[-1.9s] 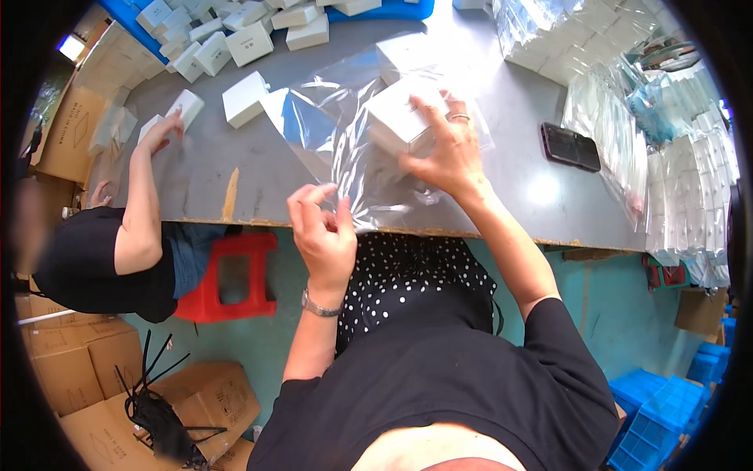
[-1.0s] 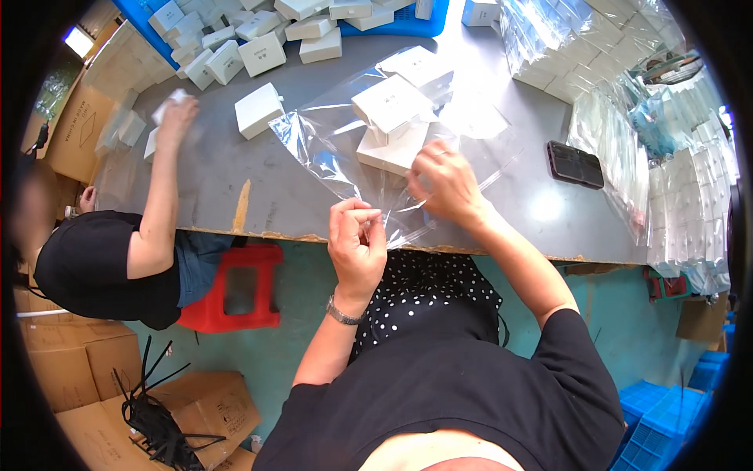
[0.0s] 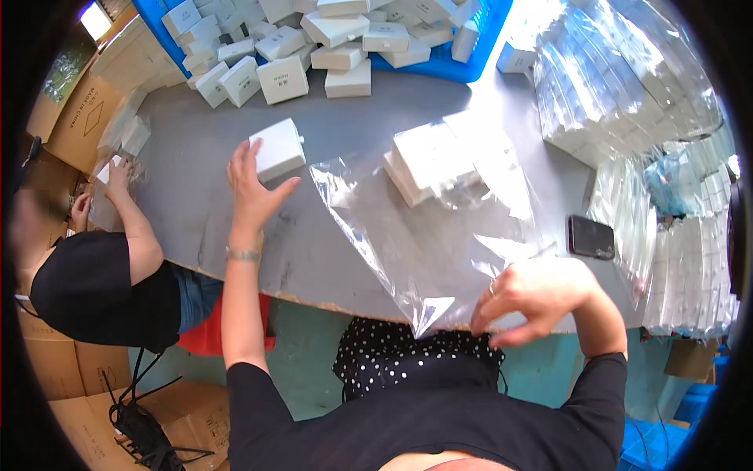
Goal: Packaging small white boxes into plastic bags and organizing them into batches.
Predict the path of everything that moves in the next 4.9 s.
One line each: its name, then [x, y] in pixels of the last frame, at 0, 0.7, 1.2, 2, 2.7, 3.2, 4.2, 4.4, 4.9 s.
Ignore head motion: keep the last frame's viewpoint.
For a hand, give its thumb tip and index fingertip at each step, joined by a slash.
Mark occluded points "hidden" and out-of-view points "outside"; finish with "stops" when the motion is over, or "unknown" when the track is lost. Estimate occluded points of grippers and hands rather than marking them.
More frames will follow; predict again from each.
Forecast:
clear plastic bag: [429, 224] [429, 224] [429, 224] [429, 224] [434, 205] [440, 203] [461, 217] [454, 218] [441, 213]
small white box: [278, 150] [281, 144] [378, 216] [488, 331] [472, 338] [477, 332] [398, 248] [401, 250] [378, 243]
small white box: hidden [416, 65] [557, 260] [506, 324] [486, 295] [487, 282] [409, 209] [414, 210] [386, 206]
left hand: [296, 183]/[270, 148] [288, 169]/[255, 134] [380, 251]/[326, 163] [481, 364]/[477, 259] [418, 277]/[416, 271] [419, 273]/[413, 272] [423, 288]/[425, 290] [409, 289]/[409, 287] [409, 290]/[406, 289]
right hand: [499, 331]/[476, 318] [440, 47]/[428, 38] [551, 268]/[574, 237] [495, 365]/[512, 335] [490, 327]/[492, 270] [498, 322]/[484, 266] [411, 248]/[424, 196] [438, 266]/[446, 231] [385, 244]/[399, 245]

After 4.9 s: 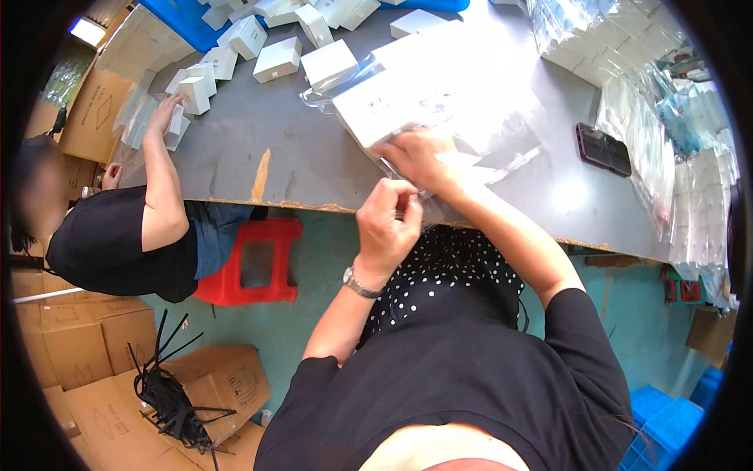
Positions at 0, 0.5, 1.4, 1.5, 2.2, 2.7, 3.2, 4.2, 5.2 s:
clear plastic bag: [435, 118] [440, 124] [450, 129] [450, 129] [450, 129] [450, 129] [450, 129] [420, 118] [333, 141]
small white box: [371, 141] [367, 117] hidden hidden hidden hidden hidden hidden hidden
small white box: [376, 110] [362, 87] [363, 107] stops
small white box: [329, 64] [329, 64] [304, 67] [293, 72] [523, 174] [535, 193] [526, 199] [446, 104] hidden
small white box: hidden hidden outside outside [588, 172] [590, 161] [568, 188] [363, 76] [363, 76]
left hand: [407, 187]/[402, 183] [403, 205]/[399, 202] [318, 93]/[278, 59] [313, 98]/[270, 64] [521, 209]/[497, 136] [518, 227]/[516, 187] [458, 197]/[468, 149] [421, 184]/[423, 175] [414, 47]/[411, 19]
right hand: [381, 150]/[398, 153] [385, 140]/[382, 126] outside outside [561, 195]/[592, 176] [568, 166]/[590, 147] [536, 228]/[556, 188] [476, 152]/[478, 121] [463, 48]/[430, 12]

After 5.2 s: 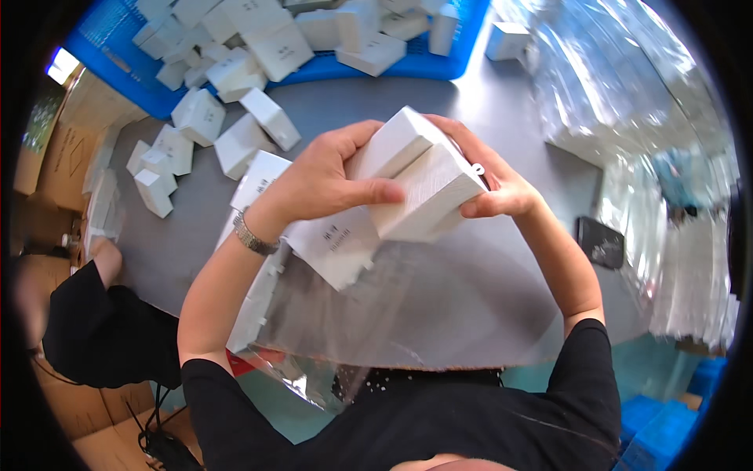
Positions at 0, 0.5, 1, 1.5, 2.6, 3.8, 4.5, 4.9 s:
clear plastic bag: [324, 288] [324, 288] [324, 288] [324, 288] [296, 288] [300, 304] [300, 304] [299, 319]
small white box: [392, 147] [451, 269] [456, 389] [445, 369] [294, 307] hidden hidden hidden
small white box: [431, 194] [533, 230] [475, 344] [463, 338] [290, 270] stops
small white box: hidden hidden hidden hidden hidden [361, 291] [416, 331] [400, 366]
small white box: hidden hidden hidden hidden hidden [498, 223] [452, 313] [390, 344]
left hand: [401, 203]/[395, 133] [436, 280]/[439, 237] [435, 361]/[444, 307] [446, 368]/[428, 331] [319, 352]/[305, 339] [382, 328]/[319, 279] [350, 349]/[323, 340] [318, 355]/[311, 357]
right hand: [465, 204]/[421, 118] [571, 271]/[585, 237] [499, 363]/[495, 370] [465, 352]/[468, 328] [377, 336]/[373, 322] [493, 248]/[500, 190] [454, 333]/[460, 299] [424, 362]/[388, 328]

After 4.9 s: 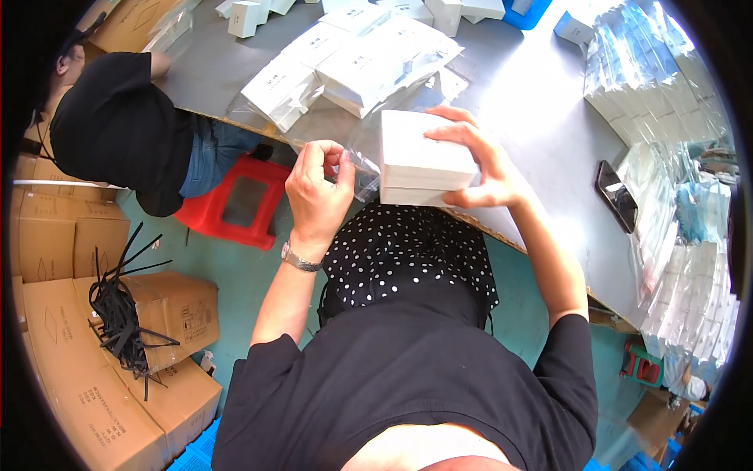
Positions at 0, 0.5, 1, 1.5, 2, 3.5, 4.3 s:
clear plastic bag: [353, 94] [343, 78] [348, 90] [347, 88] [355, 88] [348, 96] [360, 93]
small white box: [421, 194] [373, 171] [352, 170] [349, 166] [349, 166] hidden hidden
small white box: [426, 148] [375, 130] [357, 135] [341, 128] stops
left hand: [344, 154]/[337, 152] [341, 159]/[335, 159] [335, 175]/[329, 193] [337, 174]/[336, 196] [325, 180]/[324, 199] [352, 94]/[357, 53] [380, 102]/[378, 48]
right hand: [448, 194]/[430, 131] [400, 177]/[378, 126] [375, 181]/[360, 130] [379, 175]/[379, 124] [361, 163]/[355, 151] [377, 156]/[381, 148] [532, 345]/[532, 334]

